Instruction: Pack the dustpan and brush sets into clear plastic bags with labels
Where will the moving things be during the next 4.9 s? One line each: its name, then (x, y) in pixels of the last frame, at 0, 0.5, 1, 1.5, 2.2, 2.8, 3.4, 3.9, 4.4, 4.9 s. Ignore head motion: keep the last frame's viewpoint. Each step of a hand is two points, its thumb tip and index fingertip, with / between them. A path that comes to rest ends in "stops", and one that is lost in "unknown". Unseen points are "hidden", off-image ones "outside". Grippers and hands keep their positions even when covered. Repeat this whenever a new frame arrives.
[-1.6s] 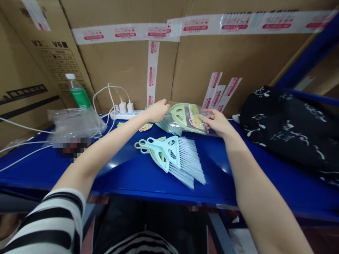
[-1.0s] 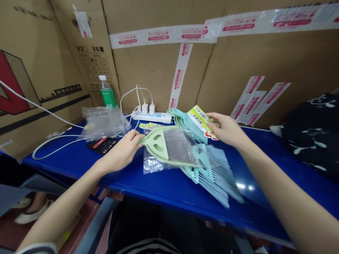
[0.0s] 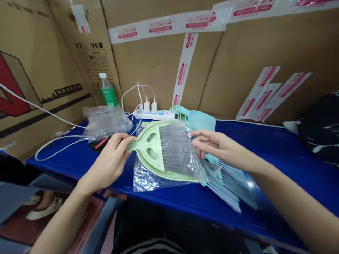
green dustpan: (165, 152) (193, 142) (198, 132) (195, 134) (207, 137) (217, 116) (206, 121) (210, 122) stops
green hand brush: (161, 149) (187, 139) (195, 129) (190, 131) (200, 135) (243, 129) (218, 147) (218, 149) (215, 150) (206, 148)
clear plastic bag: (163, 159) (185, 147) (148, 122) (105, 120) (112, 119) stops
bunch of blue and green brushes: (221, 178) (221, 178) (221, 178) (221, 178) (221, 178) (221, 178) (221, 178) (221, 178) (215, 174) (209, 167)
stack of blue and green dustpans: (198, 120) (198, 120) (198, 120) (198, 120) (198, 120) (198, 120) (200, 126) (204, 127) (212, 126) (212, 126)
left hand: (129, 148)/(138, 140) (161, 136)/(169, 124) (118, 130)/(134, 125) (93, 124)/(101, 127) (180, 137)/(177, 126) (199, 112)/(199, 105) (185, 111)/(192, 111) (197, 113)/(202, 112) (197, 159)/(195, 150) (183, 146)/(183, 146)
right hand: (191, 143)/(184, 140) (205, 134)/(200, 127) (211, 130)/(205, 122) (208, 130)/(205, 121) (211, 138)/(206, 142) (234, 124)/(236, 135) (205, 155)/(217, 165) (209, 162)/(222, 170) (213, 167)/(225, 176) (196, 163)/(209, 170)

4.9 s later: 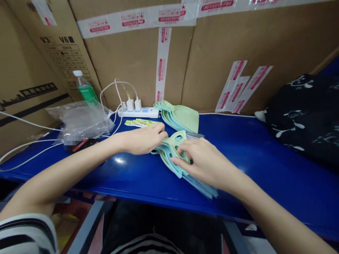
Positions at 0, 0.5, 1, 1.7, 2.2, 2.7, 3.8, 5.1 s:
green dustpan: (185, 117) (185, 117) (185, 117) (185, 117) (185, 117) (203, 121) hidden (189, 117)
green hand brush: (181, 143) (177, 142) (176, 140) (188, 147) (198, 149) (199, 146) (204, 144) (202, 143)
bunch of blue and green brushes: (179, 161) (172, 152) (171, 150) (186, 159) (196, 163) (199, 160) stops
stack of blue and green dustpans: (179, 121) (179, 121) (179, 121) (179, 121) (179, 121) (190, 123) hidden (183, 124)
left hand: (160, 143)/(162, 142) (158, 145)/(158, 142) (157, 145)/(160, 143) (164, 156)/(170, 149) (175, 159)/(181, 150) (178, 121)/(188, 118) unknown
right hand: (172, 158)/(184, 163) (165, 163)/(175, 160) (173, 159)/(175, 158) (185, 170)/(190, 162) (196, 173)/(204, 167) (195, 171)/(205, 168) (204, 165)/(216, 167) (198, 166)/(212, 165)

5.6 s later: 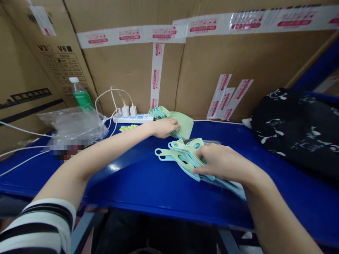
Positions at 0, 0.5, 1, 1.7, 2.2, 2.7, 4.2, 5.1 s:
green hand brush: (196, 147) (197, 147) (209, 145) (225, 139) (212, 145) (225, 137) (212, 149) (210, 148)
bunch of blue and green brushes: (193, 163) (195, 161) (205, 162) (212, 159) (209, 163) (217, 160) (211, 166) (200, 159)
left hand: (169, 134)/(177, 130) (169, 161)/(166, 156) (180, 151)/(175, 150) (188, 147)/(180, 148) (191, 161)/(185, 156) (207, 154)/(198, 149) (193, 172)/(186, 163) (175, 123)/(178, 124)
right hand: (193, 169)/(204, 168) (198, 169)/(209, 167) (205, 161)/(224, 162) (220, 154)/(240, 161) (212, 160)/(218, 166) (223, 149)/(234, 157) (212, 165)/(217, 169) (194, 160)/(212, 170)

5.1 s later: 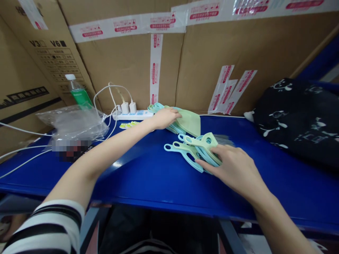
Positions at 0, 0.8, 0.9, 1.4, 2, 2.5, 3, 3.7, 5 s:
green dustpan: (188, 121) (176, 116) (176, 116) (176, 116) (172, 117) stops
green hand brush: (211, 143) (213, 142) (214, 143) (214, 143) (214, 142) (217, 142) (220, 142) (210, 140) (220, 145)
bunch of blue and green brushes: (201, 154) (201, 154) (200, 154) (201, 154) (196, 153) (196, 153) (202, 155) (199, 157) (216, 153)
stack of blue and green dustpans: (179, 126) (171, 123) (171, 123) (171, 123) (166, 121) stops
left hand: (175, 119)/(178, 120) (158, 115)/(161, 119) (158, 116)/(161, 118) (157, 118)/(162, 119) (149, 163)/(159, 159) (149, 163)/(158, 158) (149, 163)/(159, 158) (149, 163)/(159, 159) (149, 165)/(163, 155)
right hand: (195, 156)/(214, 165) (205, 148)/(213, 156) (206, 148)/(214, 155) (209, 147)/(215, 149) (193, 154)/(195, 136) (192, 148)/(193, 130) (184, 138)/(180, 135) (180, 141)/(169, 138) (175, 148)/(173, 145)

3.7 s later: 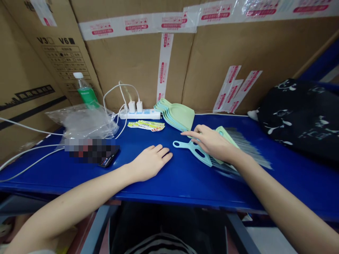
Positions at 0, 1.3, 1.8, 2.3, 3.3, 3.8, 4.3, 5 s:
green hand brush: (225, 137) (233, 141) (232, 138) (229, 137) (243, 150) (248, 150) (248, 150) (237, 139)
bunch of blue and green brushes: (213, 153) (228, 149) (227, 149) (223, 152) (226, 151) (228, 151) (228, 151) (224, 153)
right hand: (192, 138)/(180, 135) (186, 145)/(183, 142) (185, 137)/(184, 137) (187, 140)/(185, 132) (199, 141)/(192, 125) (209, 140)/(199, 129) (205, 137)/(198, 128) (191, 140)/(183, 131)

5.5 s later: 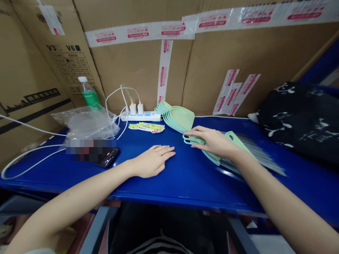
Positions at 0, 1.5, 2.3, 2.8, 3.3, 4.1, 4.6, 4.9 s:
green hand brush: (237, 143) (242, 144) (241, 144) (241, 144) (243, 146) stops
right hand: (191, 144)/(182, 136) (193, 140)/(184, 133) stops

